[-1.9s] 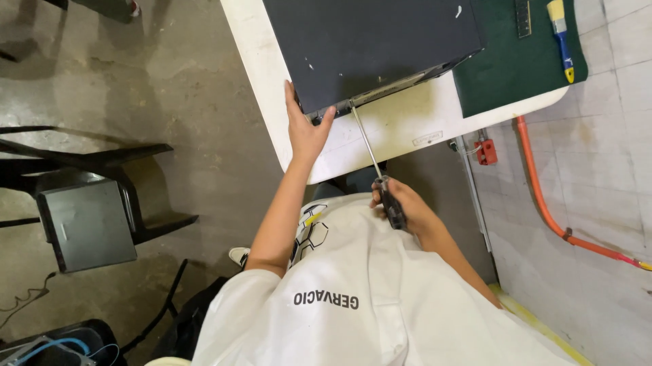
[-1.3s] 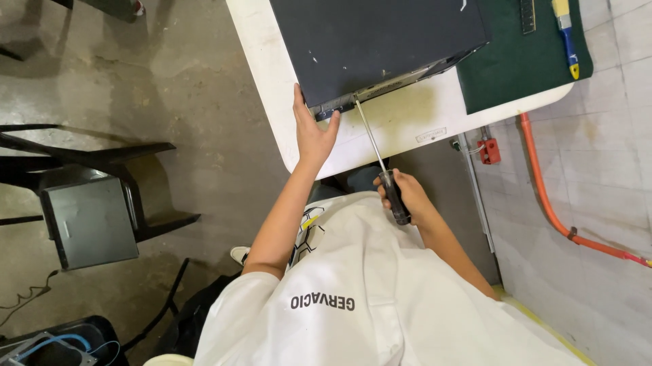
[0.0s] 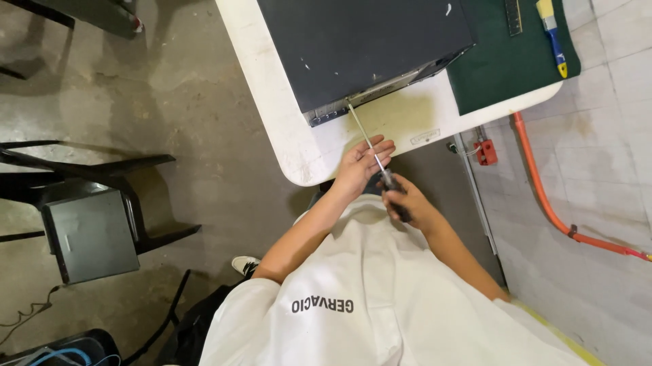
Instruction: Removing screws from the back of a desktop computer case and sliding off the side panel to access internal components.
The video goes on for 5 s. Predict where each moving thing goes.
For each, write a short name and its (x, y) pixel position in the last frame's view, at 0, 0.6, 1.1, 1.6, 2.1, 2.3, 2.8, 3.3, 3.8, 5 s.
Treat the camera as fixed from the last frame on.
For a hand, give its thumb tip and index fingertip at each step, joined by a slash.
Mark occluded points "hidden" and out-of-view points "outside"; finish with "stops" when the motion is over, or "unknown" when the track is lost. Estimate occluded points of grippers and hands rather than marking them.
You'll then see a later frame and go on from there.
left hand: (374, 149)/(381, 136) (378, 149)/(380, 141) (381, 138)/(385, 135) (372, 138)/(382, 136) (382, 134)/(393, 129) (381, 132)/(379, 127) (365, 127)/(379, 121) (363, 125)/(374, 123) (366, 128)/(370, 121) (322, 104)/(307, 73)
right hand: (387, 193)/(380, 181) (396, 190)/(395, 175) (419, 187)/(391, 181) (387, 197)/(398, 173) (408, 184)/(390, 187) (384, 193)/(396, 181) (390, 193)/(384, 182) (406, 184)/(370, 181) (381, 195)/(388, 176) (392, 176)/(388, 174)

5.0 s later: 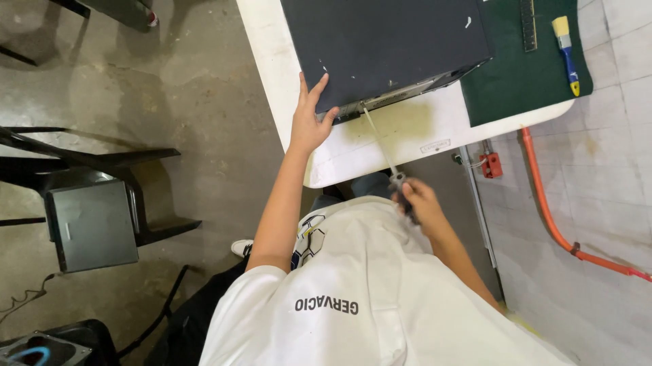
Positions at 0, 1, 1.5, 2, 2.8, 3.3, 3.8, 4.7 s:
left hand: (339, 107)/(327, 75) (341, 107)/(330, 75) (341, 107)/(330, 76) (343, 107)/(333, 78) (340, 109)/(332, 81) (342, 109)/(332, 80) (370, 154)/(341, 148) unknown
right hand: (403, 183)/(399, 181) (406, 176)/(392, 187) (405, 172)/(395, 187) (397, 168)/(386, 174) (385, 170)/(374, 166) (381, 159)/(377, 167) (380, 158)/(372, 163) (401, 199)/(413, 179)

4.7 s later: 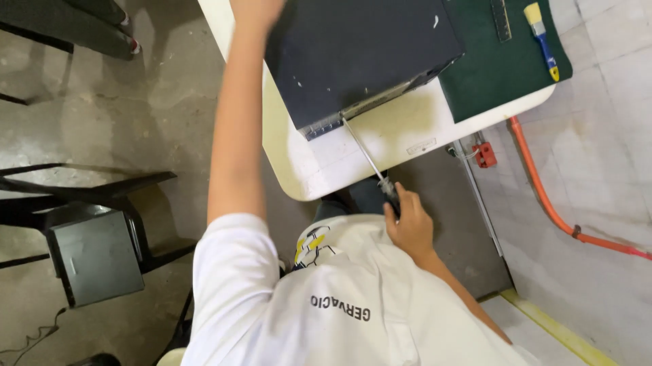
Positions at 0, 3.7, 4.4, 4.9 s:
long black-handled screwdriver: (378, 173) (367, 175) (366, 177) (409, 193)
right hand: (388, 205)/(397, 185) (370, 194)/(374, 181) (364, 181)/(363, 170) (408, 194)/(401, 181)

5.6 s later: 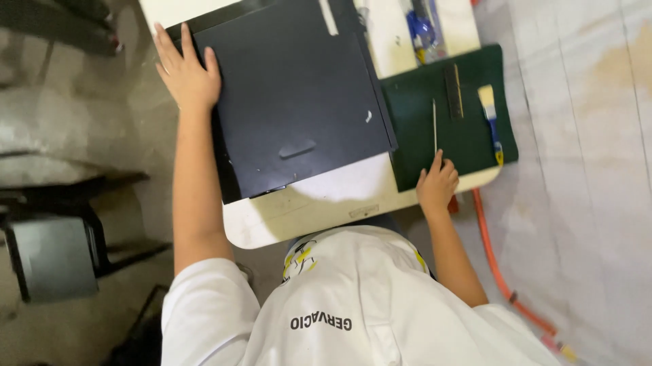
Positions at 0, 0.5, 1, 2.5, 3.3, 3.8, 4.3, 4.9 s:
black desktop computer case: (287, 94) (286, 92) (295, 98) (179, 175) (230, 185) (304, 162) (324, 159) (213, 192)
left hand: (209, 51)/(185, 27) (217, 130)/(198, 133) (216, 135)/(209, 135) (117, 185)/(88, 138) (158, 182)/(162, 156) (241, 155)/(231, 115) (252, 156)/(239, 112) (163, 185)/(162, 153)
right hand: (424, 169)/(440, 150) (390, 112)/(383, 106) (382, 126)/(377, 112) (234, 197)/(242, 151) (289, 184)/(283, 155) (368, 163)/(354, 133) (378, 159)/(374, 111) (228, 197)/(231, 141)

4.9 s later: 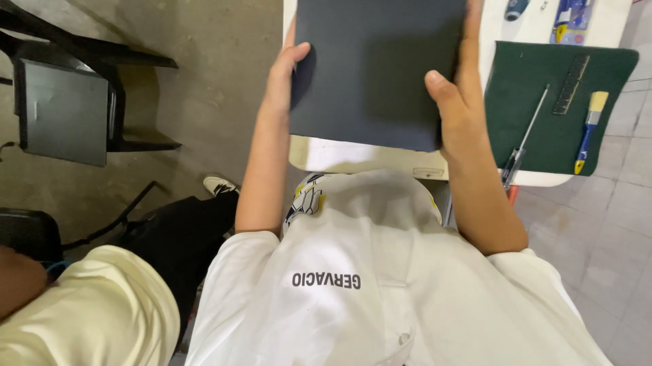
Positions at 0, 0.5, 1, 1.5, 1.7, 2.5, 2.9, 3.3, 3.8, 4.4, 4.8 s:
long black-handled screwdriver: (524, 142) (524, 142) (524, 142) (524, 142) (524, 142) (524, 142) (524, 142) (526, 143) (441, 225) (342, 211) (338, 207)
black desktop computer case: (375, 69) (344, 59) (393, 57) (406, 52) (406, 51) (407, 70) (403, 88) (404, 84) (408, 86) (408, 94) (410, 94)
left hand: (306, 45)/(308, 8) (230, 27)/(245, 34) (268, 31)/(293, 32) (308, 26)/(325, 24) (309, 30)/(324, 25) (319, 64)/(303, 39) (315, 62)/(298, 30) (317, 62)/(300, 29) (317, 65)/(296, 34) (318, 68)/(304, 39) (319, 67)/(305, 38)
right hand: (432, 71)/(471, 2) (438, 70)/(446, 62) (481, 72)/(479, 63) (498, 67)/(492, 58) (498, 66)/(493, 56) (508, 68)/(508, 57) (492, 132)/(521, 124) (502, 133)/(530, 129) (431, 199)/(440, 187) (350, 216)/(352, 193) (347, 212)/(352, 188)

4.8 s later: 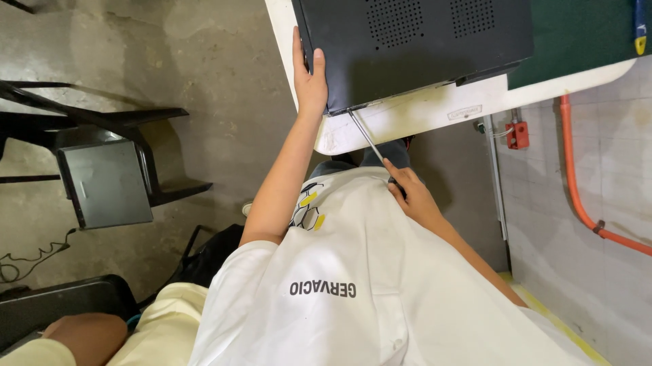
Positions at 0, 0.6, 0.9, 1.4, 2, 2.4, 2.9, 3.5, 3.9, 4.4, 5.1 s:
long black-handled screwdriver: (383, 162) (393, 167) (396, 170) (400, 174) (391, 166) (400, 165) stops
left hand: (317, 49)/(295, 28) (320, 57)/(301, 42) (323, 59)/(308, 47) (324, 61)/(308, 46) (329, 82)/(311, 79) (390, 140)/(385, 142) (384, 133)/(388, 127) (365, 114)/(367, 113) (369, 113)/(369, 112) (366, 115)/(369, 112) (363, 116)/(367, 113)
right hand: (390, 186)/(387, 161) (398, 190)/(401, 170) (399, 194)/(401, 172) (407, 192)/(393, 170) (399, 203)/(397, 170) (407, 193)/(410, 170) (415, 204)/(430, 188) (419, 205)/(429, 191) (419, 209)/(435, 191) (422, 206)/(437, 188) (420, 206)/(438, 182)

